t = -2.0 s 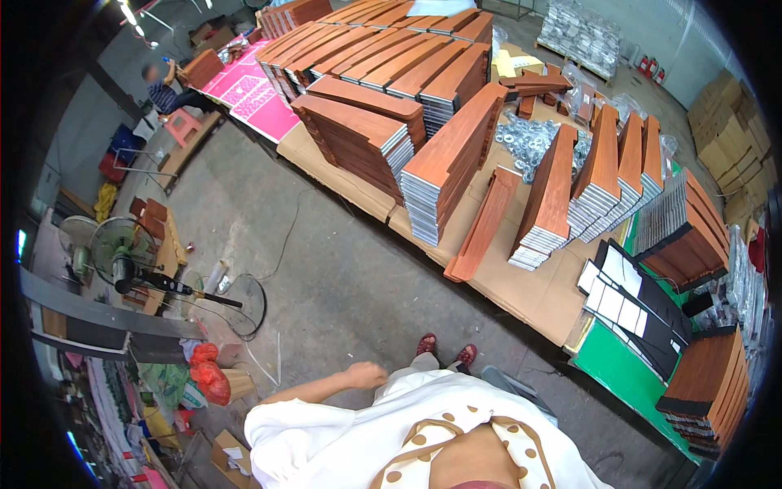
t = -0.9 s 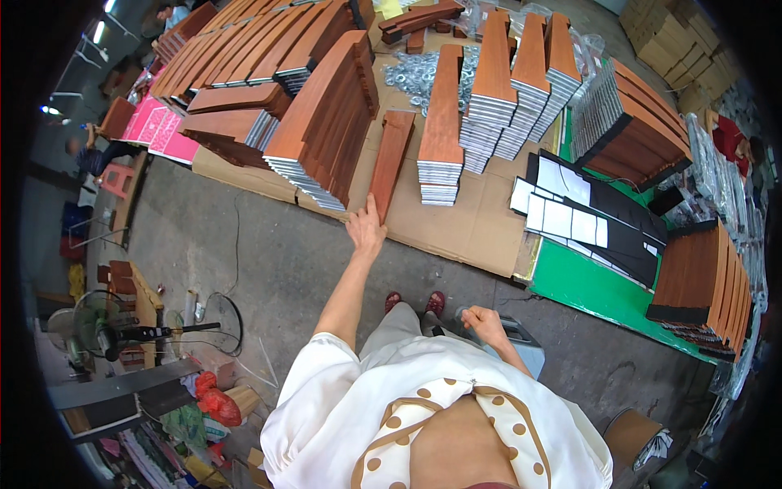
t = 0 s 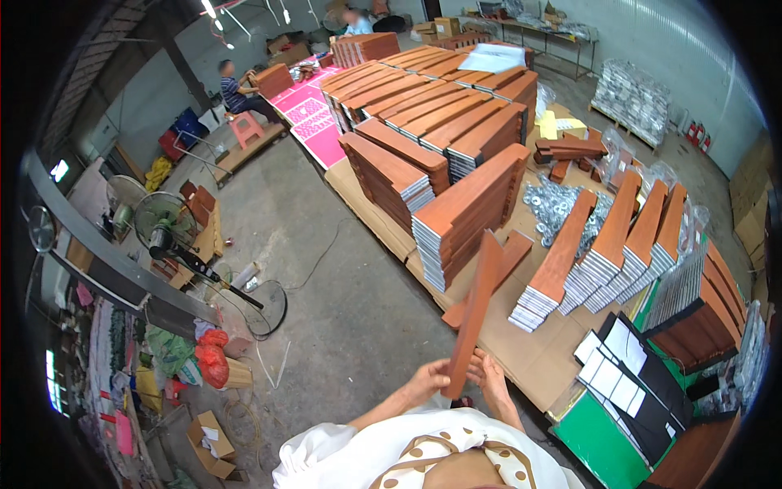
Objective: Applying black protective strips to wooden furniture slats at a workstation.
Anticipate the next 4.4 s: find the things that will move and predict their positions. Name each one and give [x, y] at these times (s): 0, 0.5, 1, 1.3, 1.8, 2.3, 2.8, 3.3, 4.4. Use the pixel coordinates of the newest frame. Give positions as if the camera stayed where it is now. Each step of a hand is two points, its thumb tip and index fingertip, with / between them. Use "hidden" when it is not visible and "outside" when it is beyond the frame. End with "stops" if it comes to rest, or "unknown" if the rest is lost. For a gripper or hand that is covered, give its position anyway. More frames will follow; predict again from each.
tapered reddish-brown wooden slat: [475, 312] [476, 298] [448, 352] [445, 357] [445, 360] [455, 378] [502, 414] [544, 431] [532, 409]
left hand: [449, 377]/[459, 360] [427, 362]/[435, 349] [412, 332]/[415, 309] [406, 337]/[408, 325] [408, 339]/[407, 332] [428, 356]/[429, 347] [474, 390]/[476, 380] [510, 410]/[517, 400] [500, 388]/[508, 375]
right hand: [486, 356]/[474, 353] [470, 346]/[472, 335] [477, 383]/[482, 372] [474, 384]/[478, 374] [472, 389]/[475, 379] [479, 412]/[484, 404] [512, 444]/[519, 435] [547, 451]/[551, 444] [544, 433]/[549, 424]

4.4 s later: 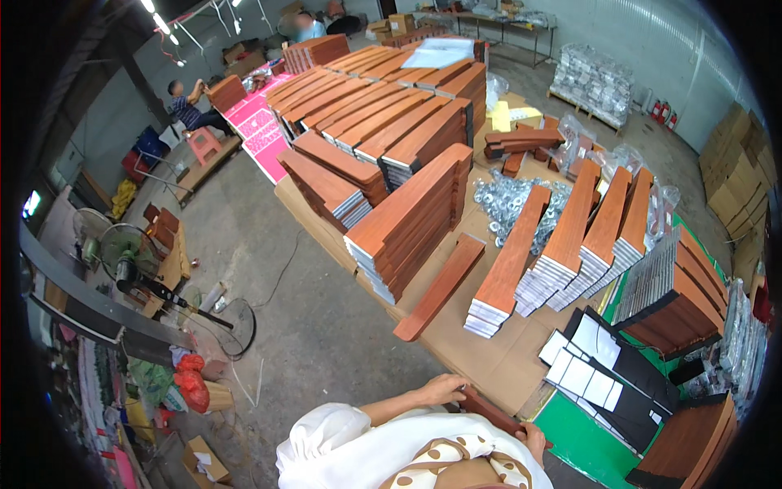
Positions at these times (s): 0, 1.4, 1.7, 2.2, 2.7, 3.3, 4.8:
tapered reddish-brown wooden slat: [499, 417] [578, 430] [576, 426] [575, 433] [586, 417] [589, 413] [589, 426]
left hand: [462, 398]/[469, 384] [554, 411]/[561, 399] [550, 410]/[557, 390] [547, 413]/[556, 398] [556, 394]/[559, 383] [561, 392]/[562, 381] [555, 400]/[556, 390]
right hand: [516, 437]/[521, 428] [588, 447]/[593, 439] [586, 443]/[593, 433] [588, 445]/[594, 438] [592, 430]/[599, 426] [606, 425]/[611, 415] [629, 360]/[630, 353]

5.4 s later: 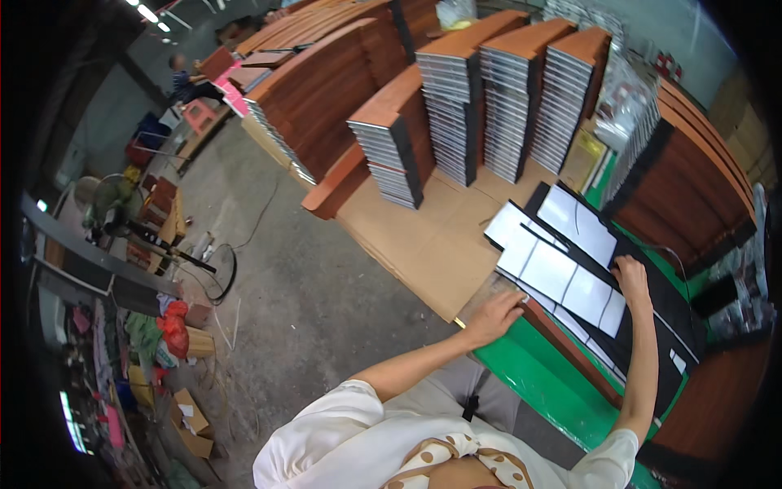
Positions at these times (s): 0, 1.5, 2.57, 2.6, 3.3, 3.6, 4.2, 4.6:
small black adhesive strip: [615, 265] [633, 302] [638, 396] [637, 396] [626, 402] [534, 395] [519, 400] [509, 421]
left hand: [519, 310]/[520, 294] [525, 308]/[529, 289] [519, 292]/[525, 276] [518, 292]/[524, 275] [506, 316]/[507, 292] [525, 394]/[526, 381] [515, 407]/[518, 395] [501, 421]/[514, 408]
right hand: [615, 272]/[617, 265] [639, 288]/[634, 286] [643, 401]/[646, 392] [643, 403]/[645, 393] [626, 409]/[633, 399] [543, 400]/[544, 394] [522, 412]/[522, 408] [508, 432]/[517, 422]

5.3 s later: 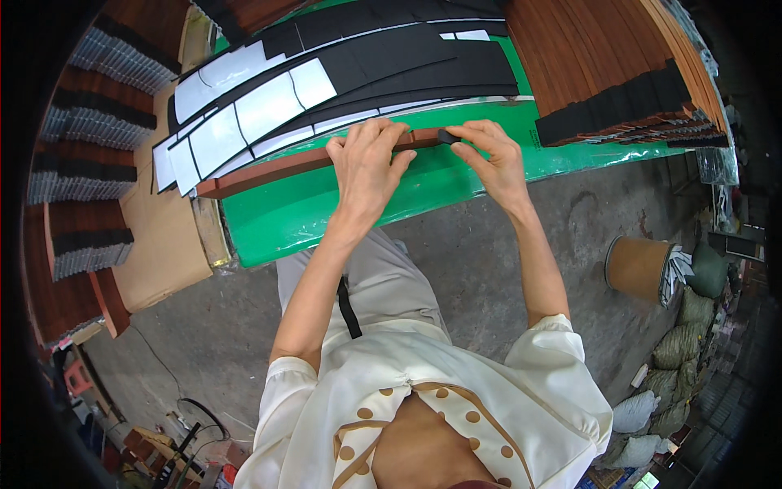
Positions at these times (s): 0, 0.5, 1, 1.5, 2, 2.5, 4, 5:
tapered reddish-brown wooden slat: [325, 156] [320, 158] [364, 146] [358, 149] [355, 149] [362, 153] [372, 148] [375, 147]
small black adhesive strip: [447, 137] [421, 141] [269, 184] [272, 196] [270, 196] [277, 199] [292, 178] [302, 169]
left hand: [408, 158]/[404, 131] [217, 192]/[192, 175] [274, 202]/[264, 189] [275, 205]/[263, 192] [274, 205]/[263, 192] [279, 209]/[269, 195] [280, 193]/[271, 192] [291, 184]/[290, 168]
right hand: [456, 149]/[452, 131] [422, 154]/[414, 138] [280, 192]/[269, 175] [282, 203]/[267, 190] [281, 202]/[266, 189] [290, 203]/[275, 190] [298, 182]/[292, 173] [299, 175]/[296, 152]

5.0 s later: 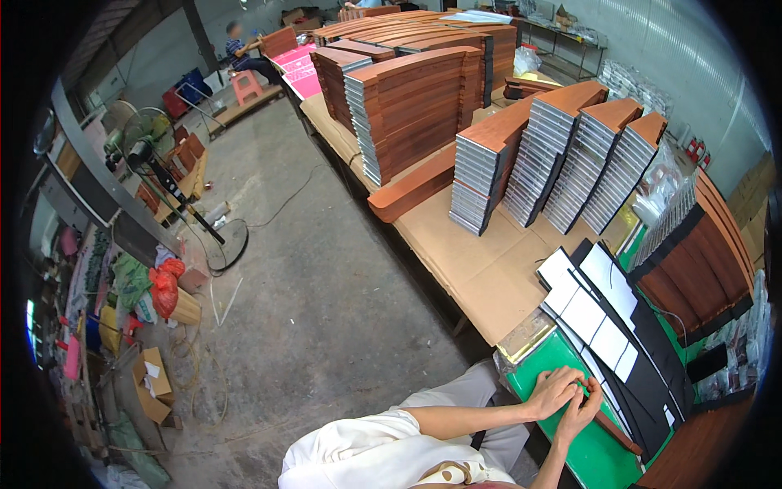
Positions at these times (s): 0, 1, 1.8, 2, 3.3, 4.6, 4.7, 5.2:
tapered reddish-brown wooden slat: [607, 424] [592, 414] [603, 420] [603, 420] [603, 420] [603, 420] [603, 420] [594, 412]
small black adhesive strip: [583, 390] [556, 364] hidden hidden hidden [582, 377] stops
small black adhesive strip: hidden hidden [622, 380] [641, 385] [599, 410] [573, 453] [569, 453] [618, 471]
left hand: [572, 387]/[579, 381] [566, 364]/[572, 354] [593, 379]/[606, 373] [596, 376]/[610, 371] [589, 408]/[598, 399] [564, 453]/[580, 446] [557, 455]/[579, 446] [606, 456]/[621, 447]
right hand: [579, 390]/[591, 380] [594, 423]/[605, 414] [619, 396]/[621, 382] [634, 392]/[644, 384] [610, 418]/[601, 409] [568, 460]/[582, 452] [565, 459]/[579, 451] [612, 478]/[624, 471]

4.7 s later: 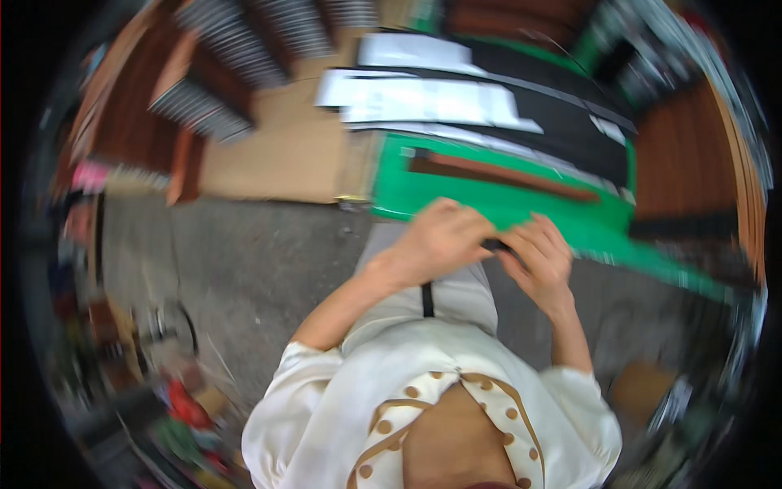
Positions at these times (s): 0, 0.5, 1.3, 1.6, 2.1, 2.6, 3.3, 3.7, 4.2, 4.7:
tapered reddish-brown wooden slat: [507, 176] [497, 178] [493, 182] [491, 182] [489, 183] [487, 183] [483, 182] [477, 186] [495, 184] [512, 182]
small black adhesive strip: [495, 246] [593, 221] [580, 195] [579, 195] [578, 196] [578, 195] [584, 197] [577, 196] [587, 201] [589, 200]
left hand: [483, 256]/[493, 233] [561, 214]/[571, 195] [570, 199]/[569, 188] [571, 200]/[568, 188] [571, 200]/[571, 187] [572, 199]/[573, 187] [572, 196]/[575, 189] [573, 200]/[587, 197] [564, 206]/[582, 198] [403, 170]/[397, 159]
right hand: [501, 253]/[505, 236] [593, 232]/[600, 218] [587, 203]/[587, 193] [588, 203]/[588, 192] [585, 205]/[586, 193] [585, 203]/[586, 192] [591, 204]/[593, 192] [586, 195]/[586, 183] [600, 195]/[602, 181] [604, 206]/[601, 198]

